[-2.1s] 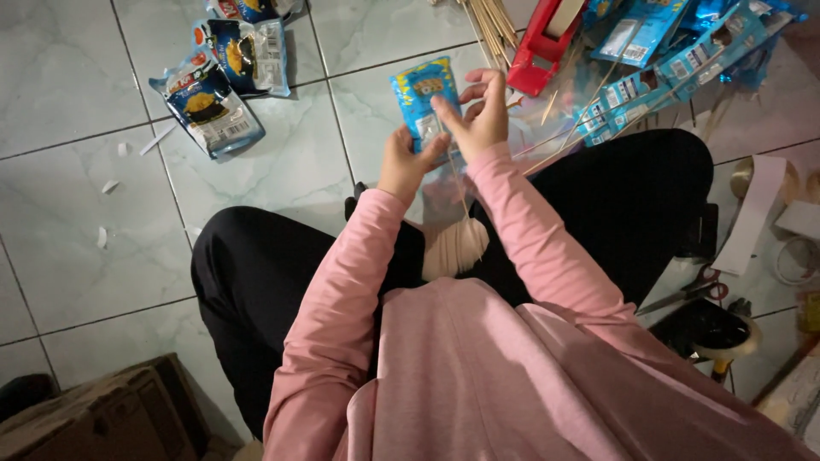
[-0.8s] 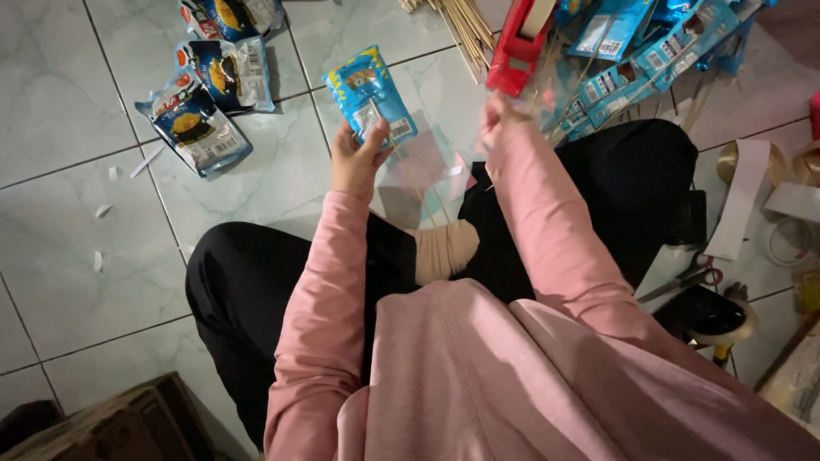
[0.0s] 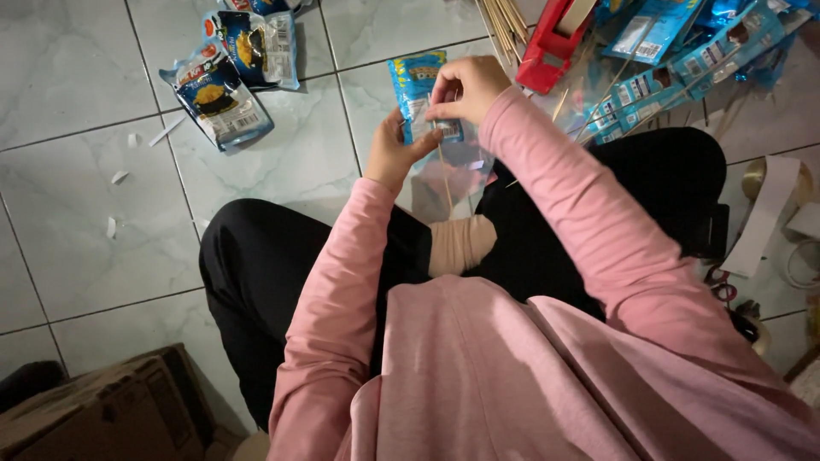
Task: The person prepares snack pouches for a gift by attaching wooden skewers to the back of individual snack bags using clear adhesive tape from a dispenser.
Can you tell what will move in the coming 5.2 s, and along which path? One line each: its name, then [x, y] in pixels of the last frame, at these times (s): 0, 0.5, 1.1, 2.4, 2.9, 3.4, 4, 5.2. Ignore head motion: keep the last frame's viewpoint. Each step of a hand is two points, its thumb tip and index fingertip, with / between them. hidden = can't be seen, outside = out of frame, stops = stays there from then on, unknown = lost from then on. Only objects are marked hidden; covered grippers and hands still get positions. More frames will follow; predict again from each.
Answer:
bright blue and yellow snack packet: [424, 97] [435, 102] [489, 86] [651, 17] stops
dark blue kimchi snack pouch: hidden hidden hidden [357, 16] [376, 114] [389, 88] [395, 97] [349, 103]
dark blue kimchi snack pouch: [263, 4] [263, 4] [263, 4] [263, 4] [294, 82] [284, 98] stops
dark blue kimchi snack pouch: [255, 50] [255, 50] [255, 50] [240, 52] [238, 121] stops
dark blue kimchi snack pouch: [217, 99] [217, 99] [217, 99] [204, 101] [211, 163] stops
wooden skewer: [445, 173] [443, 182] [499, 175] [611, 79] stops
left hand: [441, 131]/[432, 113] [430, 115]/[433, 120] [435, 115]/[445, 107] [286, 108]/[259, 73] [339, 120]/[327, 78] [387, 118]/[386, 130] [345, 120]/[360, 120] [360, 121]/[352, 118]
right hand: [425, 119]/[439, 96] [463, 106]/[475, 98] [507, 104]/[516, 89] [319, 74]/[318, 25] [392, 127]/[412, 106] [404, 111]/[414, 108] [438, 83]/[424, 93] [481, 46]/[490, 37]

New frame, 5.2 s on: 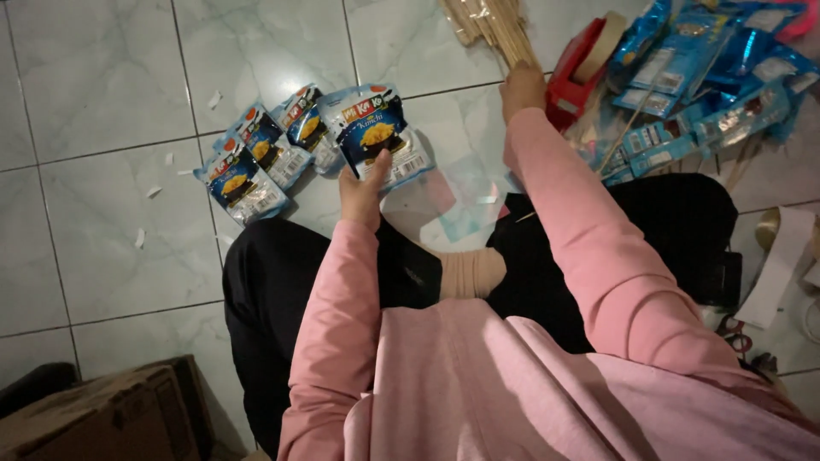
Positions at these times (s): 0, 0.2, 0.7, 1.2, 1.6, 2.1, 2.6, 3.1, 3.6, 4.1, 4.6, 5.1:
dark blue kimchi snack pouch: [377, 136] [374, 133] [386, 134] [379, 133] [380, 128] [392, 130] [398, 134] [408, 132] [428, 136] [433, 142] [433, 140] [413, 135]
wooden skewer: hidden [481, 100] [439, 203] [424, 198] [425, 194] [430, 199] [437, 201] [441, 195] [451, 198] [457, 205] [457, 199] [442, 196]
left hand: [387, 154]/[378, 149] [381, 151]/[366, 141] [399, 142]/[392, 153] [401, 145]/[386, 152] [404, 141]/[386, 142] [409, 151]/[398, 142] [415, 155]/[400, 142] [427, 157]/[412, 150] [458, 163]/[433, 161] [452, 174]/[442, 162] [453, 173]/[447, 161] [403, 149]/[408, 147]
right hand: [504, 87]/[512, 80] [480, 113]/[478, 110] [413, 171]/[417, 178] [431, 185]/[427, 178] [426, 203]/[427, 207] [589, 110]/[592, 111] [585, 105]/[582, 106] [539, 127]/[539, 137] [445, 139]/[448, 137] [438, 146]/[481, 120] [530, 122]/[558, 108] [583, 99]/[579, 105]

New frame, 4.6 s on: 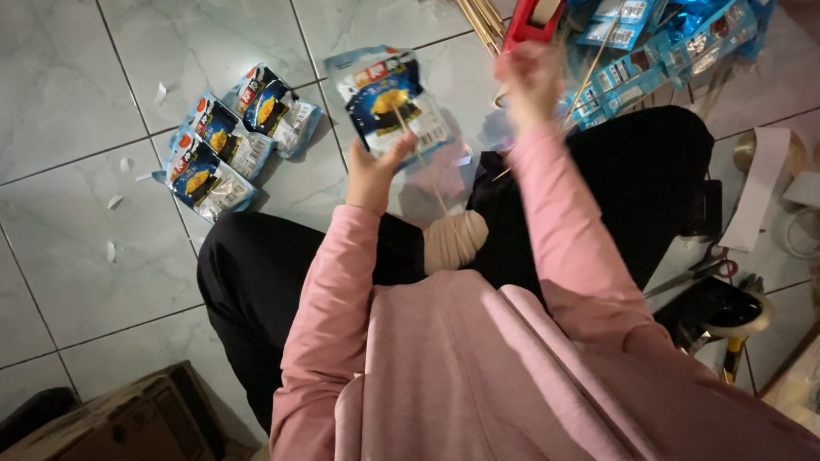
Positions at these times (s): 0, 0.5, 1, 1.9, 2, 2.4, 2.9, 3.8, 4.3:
dark blue kimchi snack pouch: [388, 105] [369, 103] [366, 101] [388, 109] [391, 113] [382, 108] [660, 5] outside outside
dark blue kimchi snack pouch: [274, 110] [274, 110] [274, 110] [274, 110] [274, 110] [274, 110] [274, 110] [370, 105] [347, 100]
wooden skewer: [423, 164] [407, 164] [404, 162] [416, 180] [419, 185] [413, 170] [500, 123] [652, 40] [652, 40]
wooden skewer: hidden hidden hidden hidden hidden hidden hidden [454, 9] [453, 51]
left hand: [414, 137]/[407, 126] [359, 120]/[366, 117] [350, 120]/[362, 120] [375, 123]/[387, 132] [375, 124]/[390, 130] [391, 128]/[389, 118] [356, 138]/[339, 119] [368, 126]/[322, 111] [350, 120]/[333, 122]
right hand: [489, 73]/[517, 54] [543, 41]/[540, 49] [522, 78]/[513, 88] [401, 130]/[406, 122] [400, 133]/[406, 123] [396, 120]/[422, 81] outside/[679, 0] [465, 32]/[470, 30] [456, 73]/[450, 55]

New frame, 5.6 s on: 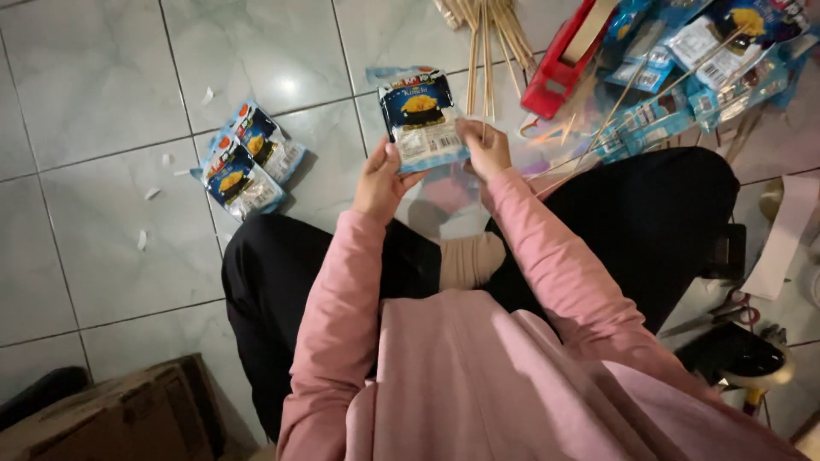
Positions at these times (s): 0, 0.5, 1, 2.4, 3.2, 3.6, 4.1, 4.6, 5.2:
dark blue kimchi snack pouch: [422, 119] [426, 104] [418, 112] [384, 102] [388, 96] [396, 96] [398, 96] [387, 96] [390, 100]
wooden skewer: [484, 115] [486, 131] [485, 133] [477, 155] [430, 172] [434, 173] [434, 173] [426, 170] [426, 171]
left hand: [391, 136]/[393, 125] [387, 129]/[385, 116] [378, 120]/[381, 109] [403, 121]/[385, 134] [405, 117]/[393, 115] [418, 120]/[399, 117] [422, 119]/[400, 116] [411, 124]/[389, 117] [408, 132]/[389, 117]
right hand: [457, 120]/[458, 121] [465, 113]/[457, 116] [455, 107]/[454, 108] [468, 108]/[464, 118] [420, 159]/[420, 164] [420, 157]/[425, 167] [421, 156]/[427, 168] [527, 101]/[531, 107] [568, 74]/[569, 81]

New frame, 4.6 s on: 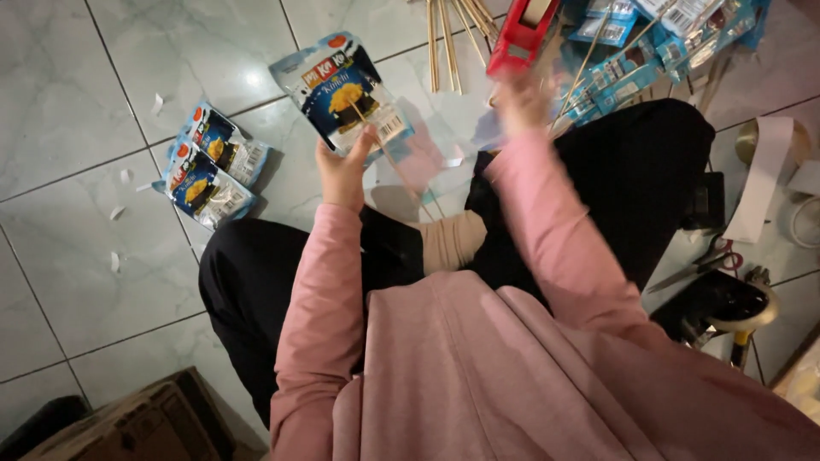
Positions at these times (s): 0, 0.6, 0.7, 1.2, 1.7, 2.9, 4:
dark blue kimchi snack pouch: [343, 99] [347, 101] [342, 100] [355, 100] [380, 103] [387, 113] [382, 109]
wooden skewer: [398, 168] [398, 168] [393, 166] [406, 164] [422, 168] stops
left hand: [376, 122]/[354, 117] [374, 131]/[353, 117] [372, 129]/[351, 116] [384, 133]/[376, 125] [409, 138]/[398, 126] [409, 142]/[397, 133] [406, 141]/[392, 130]
right hand: [494, 84]/[499, 89] [533, 51]/[535, 58] [523, 69]/[524, 73] [465, 83]/[472, 89] [399, 105]/[404, 104] [538, 45]/[540, 54] [428, 114]/[430, 106]

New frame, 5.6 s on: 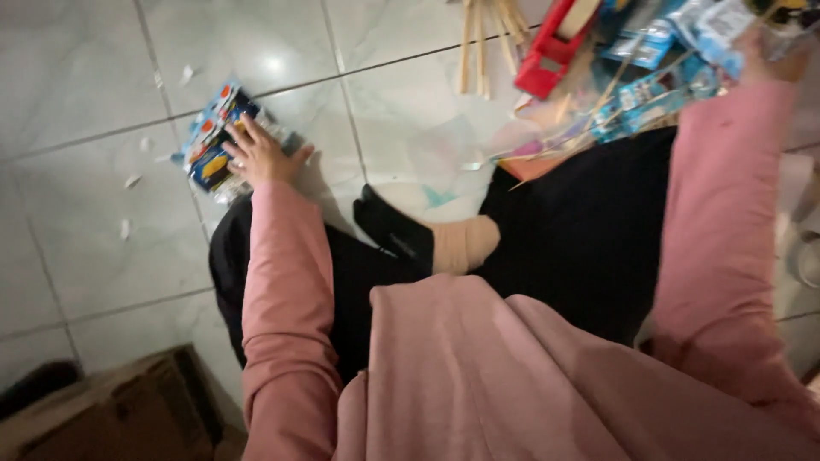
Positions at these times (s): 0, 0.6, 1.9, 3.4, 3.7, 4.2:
dark blue kimchi snack pouch: [750, 20] [740, 51] stops
dark blue kimchi snack pouch: [256, 123] [328, 110] [365, 117] [361, 108] [370, 111] [369, 113]
dark blue kimchi snack pouch: [218, 163] [259, 150] [239, 167] stops
wooden skewer: hidden [472, 45] [420, 189] [403, 171] stops
left hand: [313, 149]/[240, 118] [334, 133]/[286, 119] [393, 131]/[382, 129] [393, 132]/[366, 116] [395, 139]/[376, 119] [394, 140]/[374, 120]
right hand: [763, 12]/outside [465, 73]/[474, 73] [401, 168]/[403, 155] [452, 150]/[454, 148] [556, 73]/[559, 78] [539, 100]/[540, 103]

